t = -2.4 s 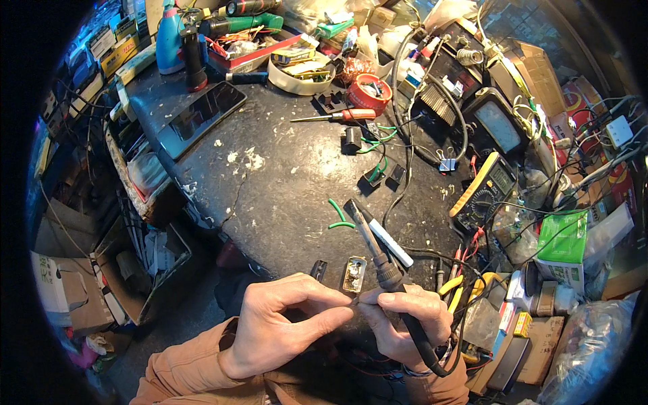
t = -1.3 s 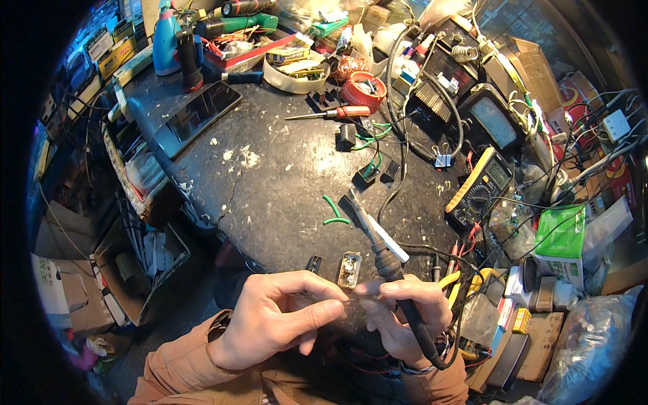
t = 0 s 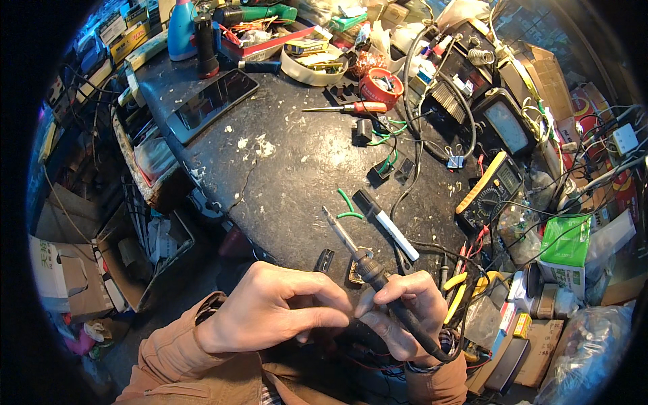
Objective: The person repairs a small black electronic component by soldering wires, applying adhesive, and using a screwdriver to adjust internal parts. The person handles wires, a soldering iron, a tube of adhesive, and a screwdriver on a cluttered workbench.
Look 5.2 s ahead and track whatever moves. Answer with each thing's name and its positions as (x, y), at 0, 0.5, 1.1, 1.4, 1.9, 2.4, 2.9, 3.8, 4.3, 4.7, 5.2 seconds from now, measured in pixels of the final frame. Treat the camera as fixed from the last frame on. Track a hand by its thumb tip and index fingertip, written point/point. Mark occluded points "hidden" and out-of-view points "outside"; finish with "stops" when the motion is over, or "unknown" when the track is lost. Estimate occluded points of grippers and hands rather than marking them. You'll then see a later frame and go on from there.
soldering iron: (375, 275) (418, 262) (409, 277) (405, 298) (389, 299) (384, 297) (384, 298) (383, 299) (394, 297) stops
thin black wire: (352, 317) (318, 276) (318, 265) stops
left hand: (341, 328)/(342, 313) (308, 283)/(303, 269) (308, 271)/(309, 263) stops
right hand: (357, 320)/(375, 293) (415, 301)/(428, 264) (401, 311)/(421, 282) (420, 318)/(431, 296) (394, 316)/(414, 297) (388, 313)/(404, 294) (390, 314)/(408, 294) (388, 317)/(404, 296) (407, 318)/(422, 293) (409, 314)/(422, 291) (402, 315)/(418, 293)

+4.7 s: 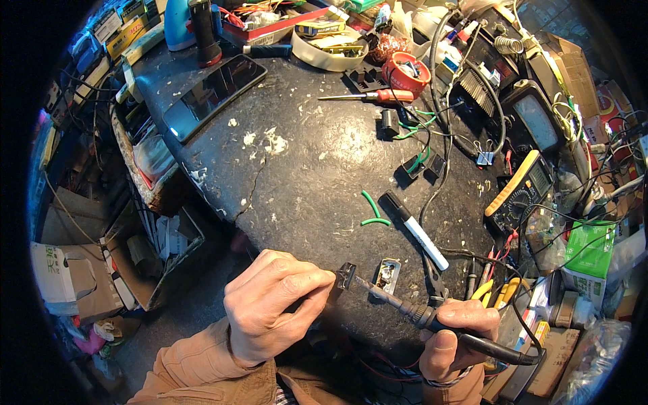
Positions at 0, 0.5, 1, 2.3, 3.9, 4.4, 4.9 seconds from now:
soldering iron: (424, 317) (424, 315) (424, 311) (415, 312) (433, 312) stops
right hand: (440, 339)/(452, 309) (430, 337)/(447, 311) (422, 335)/(440, 309) (412, 328)/(428, 307) (437, 339)/(454, 309) (431, 337)/(454, 310) (432, 335)/(453, 310)

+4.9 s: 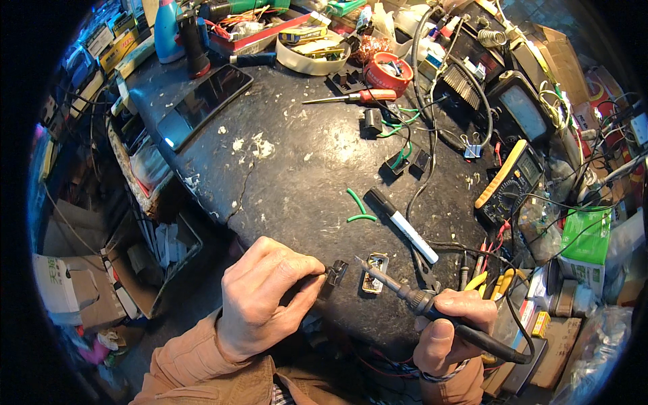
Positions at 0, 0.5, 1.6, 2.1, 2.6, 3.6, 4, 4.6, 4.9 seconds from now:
soldering iron: (421, 303) (424, 301) (469, 271) (534, 72) (503, 52) (512, 49) stops
small black electronic component: (337, 272) (334, 271) (332, 270) (313, 232) (316, 233) (317, 235) (353, 262) (354, 267) (355, 267)
left hand: (317, 278)/(319, 267) (313, 281)/(317, 265) (328, 281)/(333, 254) (319, 247)/(310, 222) (321, 243)/(313, 221) (323, 257)/(323, 220) (348, 282)/(349, 239) (347, 284)/(350, 252) (338, 285)/(344, 254)
right hand: (422, 328)/(442, 301) (423, 324)/(446, 298) (481, 273)/(489, 266) (554, 71)/(534, 75) (500, 41)/(491, 43) (365, 267)/(377, 228) (349, 288)/(363, 243) (358, 285)/(359, 249) (359, 283)/(363, 248)

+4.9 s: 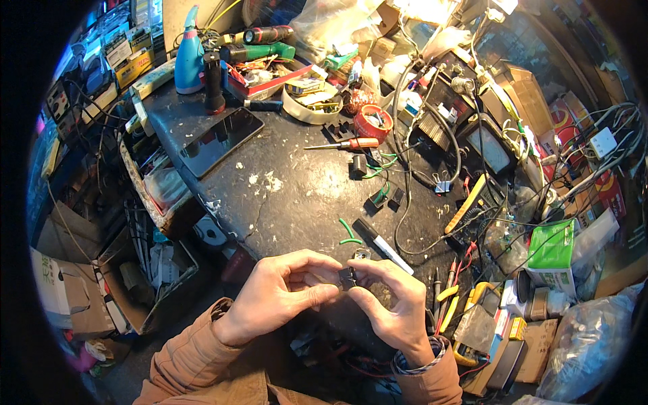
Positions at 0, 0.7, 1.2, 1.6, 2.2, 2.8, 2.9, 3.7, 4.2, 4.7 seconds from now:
small black electronic component: (347, 277) (350, 278) (344, 276) (337, 282) (301, 229) (306, 228) (306, 228) (258, 375) hidden hidden
thin black wire: hidden hidden hidden hidden (305, 272) (307, 274) (307, 274) (294, 336) (293, 346) (298, 347)
left hand: (334, 291)/(338, 268) (338, 291)/(338, 269) (338, 293)/(340, 263) (330, 293)/(336, 273) (296, 237)/(299, 217) (262, 288)/(264, 280) (272, 302)/(273, 289) (286, 346)/(283, 328) (288, 358)/(281, 347) (290, 361)/(286, 349)
right hand: (350, 291)/(353, 262) (347, 295)/(354, 263) (346, 293)/(355, 270) (345, 291)/(353, 275) (364, 276)/(363, 265) (367, 281)/(374, 280) (351, 296)/(359, 295) (291, 347)/(291, 337) (294, 347)/(295, 342) (298, 350)/(302, 344)

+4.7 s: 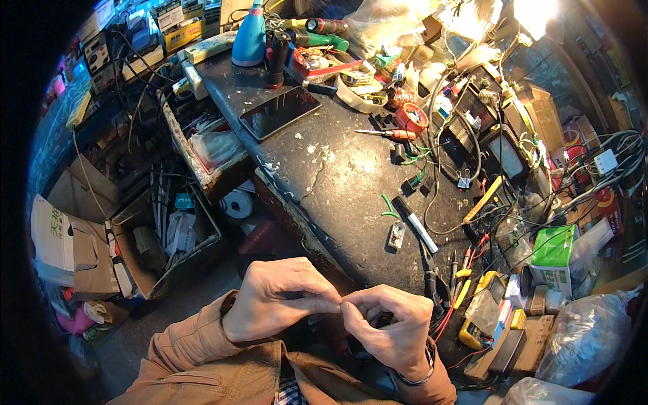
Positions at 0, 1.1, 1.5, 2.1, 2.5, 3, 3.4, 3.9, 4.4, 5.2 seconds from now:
thin black wire: (341, 302) (352, 300) (334, 294) (338, 295) (343, 300) (344, 312) (332, 285) (338, 292) (338, 293) (336, 323)
yellow-handled wire cutters: (464, 280) (464, 280) (464, 280) (464, 275) (492, 284) (358, 318) (372, 315) (351, 300) (349, 302) (355, 327)
left hand: (334, 314)/(334, 300) (344, 307)/(345, 296) (330, 298)/(327, 292) (331, 301)/(336, 296) (339, 300)/(344, 299) (335, 309)/(343, 302) (323, 282)/(326, 281) (330, 289)/(333, 287) (329, 293)/(335, 285) (326, 327)/(320, 325)
right hand: (343, 303)/(347, 297) (355, 301)/(355, 301) (447, 271)/(454, 263) (463, 278)/(463, 267) (498, 290)/(507, 286) (332, 331)/(328, 310) (352, 310)/(353, 306) (345, 308)/(347, 289) (342, 310)/(346, 296) (359, 299)/(363, 304)

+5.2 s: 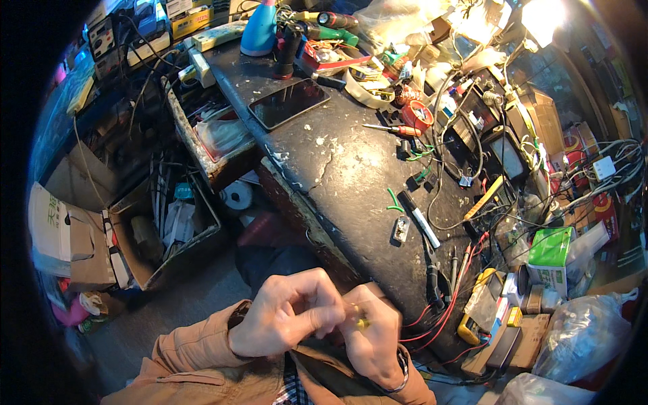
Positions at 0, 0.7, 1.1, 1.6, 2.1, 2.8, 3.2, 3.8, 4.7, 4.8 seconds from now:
thin black wire: (343, 314) (326, 301) (325, 304) (326, 297) (326, 291) (338, 293) stops
yellow-handled wire cutters: (360, 319) (343, 306) (341, 310) (447, 299) (461, 267) stops
left hand: (334, 318)/(327, 316) (315, 302)/(323, 304) (315, 304)/(325, 305) (325, 341)/(321, 343) (319, 290)/(322, 294) (331, 299)/(334, 293) (329, 304)/(327, 297) (331, 303)/(331, 297) stops
right hand: (366, 290)/(369, 296) (339, 306)/(337, 299) (336, 308)/(335, 304) (464, 263)/(458, 274) (381, 286)/(389, 269) (346, 296)/(347, 291) (339, 291)/(338, 303) (344, 300)/(342, 293) (347, 305)/(343, 299) (346, 305)/(344, 300)

